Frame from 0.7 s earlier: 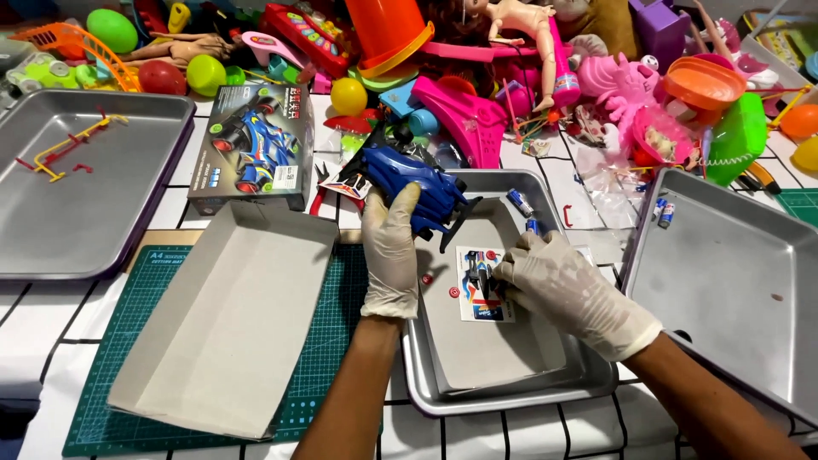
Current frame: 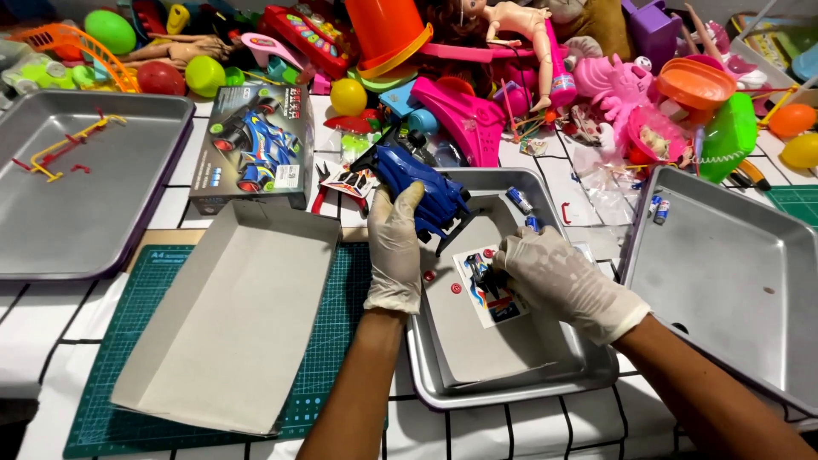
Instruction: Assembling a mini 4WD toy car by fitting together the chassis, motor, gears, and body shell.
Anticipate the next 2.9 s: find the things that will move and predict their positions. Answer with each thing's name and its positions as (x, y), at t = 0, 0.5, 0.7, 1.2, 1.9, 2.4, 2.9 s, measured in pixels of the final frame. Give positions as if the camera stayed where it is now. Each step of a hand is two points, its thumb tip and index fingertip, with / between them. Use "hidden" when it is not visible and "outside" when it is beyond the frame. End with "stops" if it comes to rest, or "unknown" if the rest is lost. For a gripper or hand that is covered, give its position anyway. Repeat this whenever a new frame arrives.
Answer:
blue toy car: (419, 188) (419, 189) (421, 187) (432, 194) (441, 198) stops
small black car part: (497, 275) (516, 256) (520, 224) hidden hidden hidden hidden
left hand: (419, 184)/(414, 184) (429, 186)/(420, 177) (431, 187)/(420, 179) (449, 193)/(427, 175) (458, 208)/(432, 187) (463, 203)/(433, 180) (466, 201)/(437, 184)
right hand: (511, 280)/(507, 271) (505, 273)/(499, 262) (499, 247)/(490, 226) (489, 220)/(489, 201) (485, 218)/(489, 199) (486, 215)/(486, 204) (481, 217)/(481, 207)

